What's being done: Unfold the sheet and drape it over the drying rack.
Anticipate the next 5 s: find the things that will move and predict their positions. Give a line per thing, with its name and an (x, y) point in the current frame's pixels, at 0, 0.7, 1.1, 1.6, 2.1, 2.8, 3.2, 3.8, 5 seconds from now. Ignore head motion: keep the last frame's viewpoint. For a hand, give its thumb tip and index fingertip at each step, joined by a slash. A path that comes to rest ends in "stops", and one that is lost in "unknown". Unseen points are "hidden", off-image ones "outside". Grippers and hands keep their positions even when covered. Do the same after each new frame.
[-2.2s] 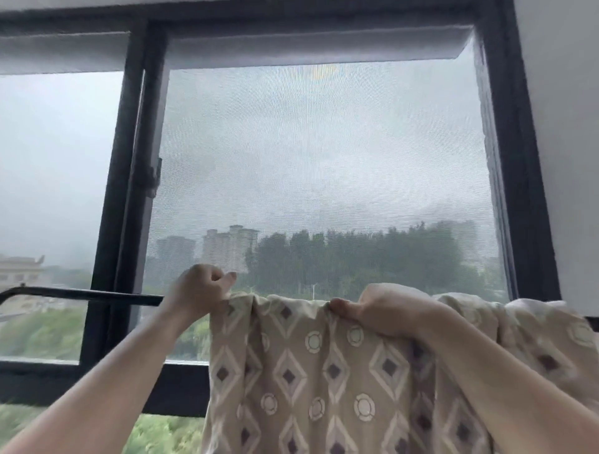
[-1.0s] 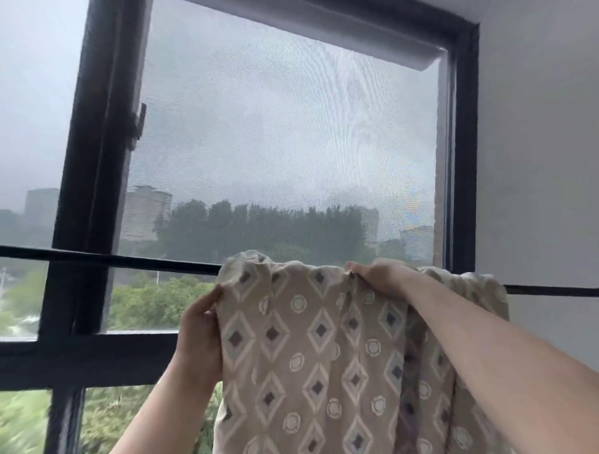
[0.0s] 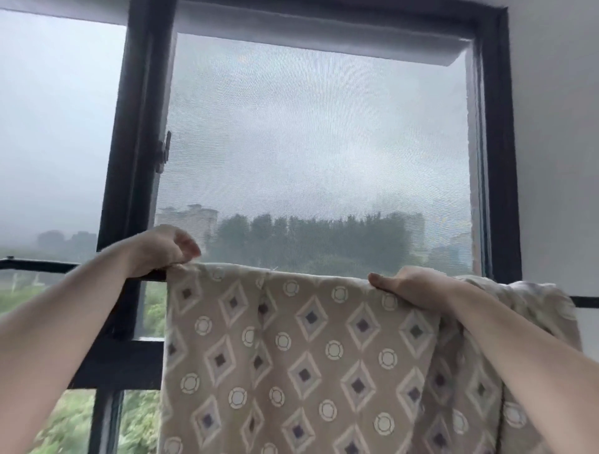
beige diamond-patterned sheet: (360, 365) (324, 371) (300, 365) (309, 372) (302, 370) (299, 366) (305, 365) (265, 357) (273, 359)
left hand: (184, 264)/(198, 259) (183, 310)/(174, 330) (128, 260)/(125, 287) (149, 315)/(139, 319) (136, 333)/(160, 331) (156, 244)/(154, 260) (159, 256)/(154, 268) (154, 251)/(151, 268) (185, 310)/(178, 305)
right hand: (366, 274)/(393, 300) (342, 271)/(384, 297) (353, 264)/(382, 289) (358, 267)/(390, 277) (375, 282)/(394, 297) (351, 262)/(372, 286) (218, 338)/(251, 324) (250, 261)/(248, 259) (221, 267)/(234, 297)

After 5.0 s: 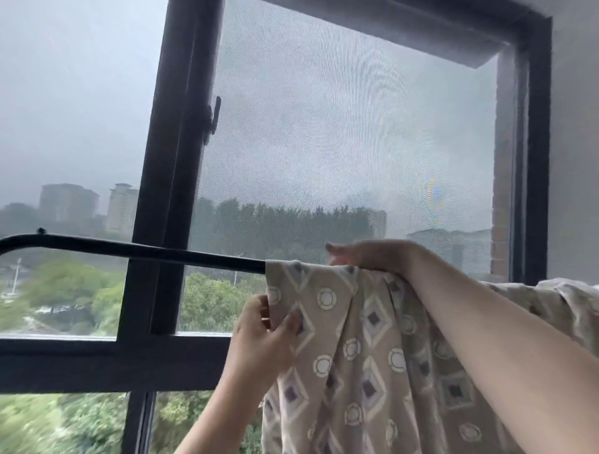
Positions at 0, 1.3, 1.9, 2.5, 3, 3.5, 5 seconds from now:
beige diamond-patterned sheet: (412, 365) (391, 358) (396, 357) (420, 340) (415, 340) (432, 342) (439, 358)
left hand: (300, 308)/(289, 302) (241, 206)/(249, 217) (276, 231)/(268, 252) (281, 240)/(270, 259) (300, 238)/(275, 261) (298, 298)/(303, 291) (267, 271)/(266, 278)
right hand: (318, 260)/(327, 293) (347, 267)/(348, 279) (407, 326)/(431, 299) (434, 238)/(431, 235) (414, 296)/(419, 298) (406, 245)/(412, 256) (371, 261)/(367, 270)

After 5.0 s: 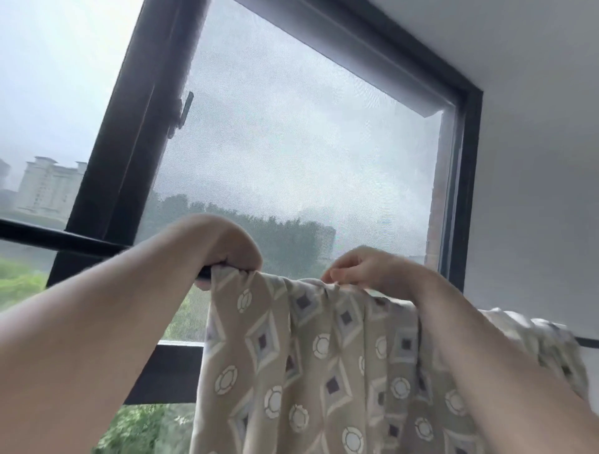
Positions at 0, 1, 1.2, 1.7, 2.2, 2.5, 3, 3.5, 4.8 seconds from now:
beige diamond-patterned sheet: (379, 370) (322, 361) (327, 361) (328, 373) (316, 389) (320, 407) (324, 395) (360, 423) (360, 438)
left hand: (225, 278)/(224, 284) (186, 250)/(188, 250) (191, 246)/(199, 252) (196, 235)/(194, 217) (174, 309)/(165, 307) (132, 373)/(174, 348) (120, 258)/(147, 263) (125, 182)/(127, 202) (120, 212)/(110, 236)
right hand: (327, 276)/(323, 285) (274, 283)/(306, 297) (281, 282)/(313, 297) (291, 287)/(315, 303) (283, 285)/(313, 301) (273, 283)/(303, 301) (277, 281)/(306, 304) (295, 266)/(322, 292) (371, 181)/(354, 207)

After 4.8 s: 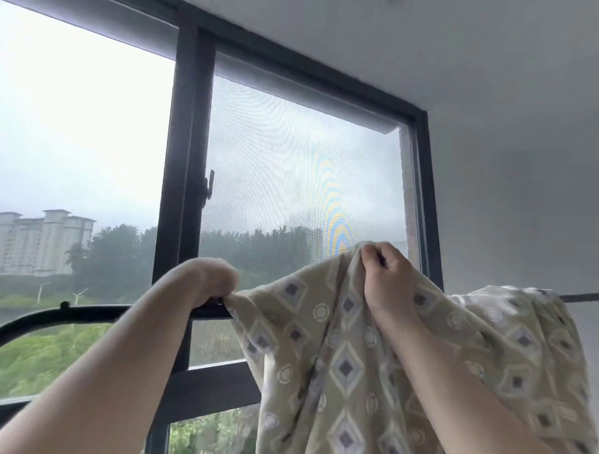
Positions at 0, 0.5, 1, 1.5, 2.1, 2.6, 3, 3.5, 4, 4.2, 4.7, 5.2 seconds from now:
beige diamond-patterned sheet: (384, 365) (390, 353) (408, 361) (410, 369) (385, 362) (375, 371) (406, 355) (377, 343) (375, 354) (379, 362) (344, 367) (330, 368)
left hand: (233, 283)/(231, 297) (264, 301)/(258, 310) (234, 272)/(242, 283) (281, 355)/(293, 374) (239, 262)/(252, 267) (246, 274)/(258, 282) (244, 272)/(256, 279) (227, 256)/(234, 260) (267, 263)/(271, 259) (255, 269)/(267, 266) (173, 326)/(160, 336) (182, 350)/(186, 346)
right hand: (364, 245)/(359, 261) (314, 288)/(322, 296) (343, 310)/(332, 322) (358, 312)/(339, 322) (331, 298)/(321, 320) (378, 311)/(383, 306) (356, 353)/(363, 366) (378, 236)/(394, 254) (338, 306)/(335, 310) (334, 304)/(328, 307) (325, 320)/(317, 323) (326, 315)/(327, 324)

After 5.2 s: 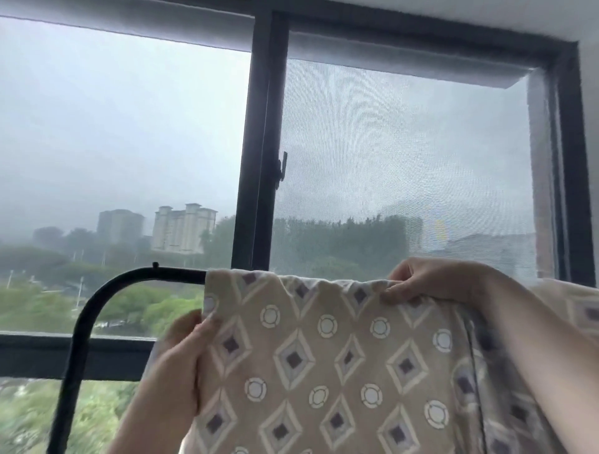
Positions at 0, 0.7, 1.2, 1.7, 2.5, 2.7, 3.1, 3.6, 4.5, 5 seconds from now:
beige diamond-patterned sheet: (384, 365) (307, 369) (311, 365) (299, 383) (339, 392) (350, 384) (371, 383) (427, 382) (470, 387) (456, 383)
left hand: (224, 317)/(231, 315) (134, 274)/(183, 277) (218, 222)/(216, 232) (178, 263)/(178, 273) (192, 259)/(173, 282) (255, 249)/(248, 265) (330, 279)/(291, 289) (358, 281)/(305, 296) (351, 275)/(342, 312) (460, 296)/(434, 301)
right hand: (385, 303)/(389, 315) (315, 305)/(325, 307) (312, 309)/(319, 306) (316, 305)/(326, 309) (320, 284)/(332, 314) (317, 295)/(323, 318) (437, 271)/(426, 269) (484, 354)/(479, 358) (492, 272)/(482, 309) (481, 299)/(470, 317)

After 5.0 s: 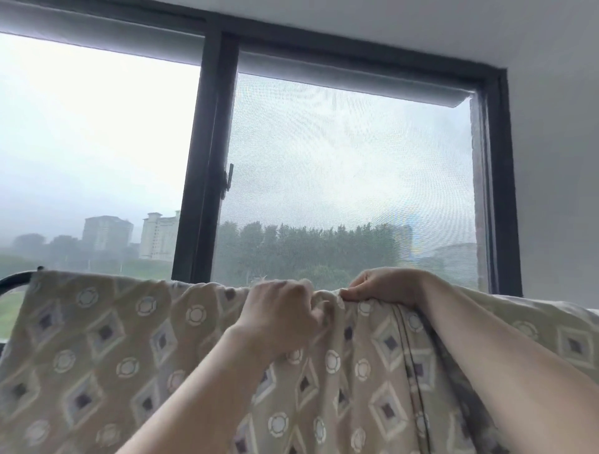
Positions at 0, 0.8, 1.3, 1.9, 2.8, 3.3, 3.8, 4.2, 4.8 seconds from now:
beige diamond-patterned sheet: (314, 374) (359, 363) (440, 365) (456, 371) (477, 385) (494, 384) (443, 362) (458, 373) (483, 384)
left hand: (327, 297)/(309, 302) (342, 295)/(296, 311) (411, 295)/(389, 309) (421, 289)/(387, 309) (437, 297)/(391, 315) (423, 289)/(400, 285) (423, 294)/(405, 301) (428, 293)/(397, 299) (454, 299)/(406, 307)
right hand: (338, 299)/(344, 316) (392, 293)/(419, 308) (441, 291)/(437, 296) (515, 292)/(503, 295) outside outside (540, 278)/(543, 285) (575, 289)/(586, 301) outside

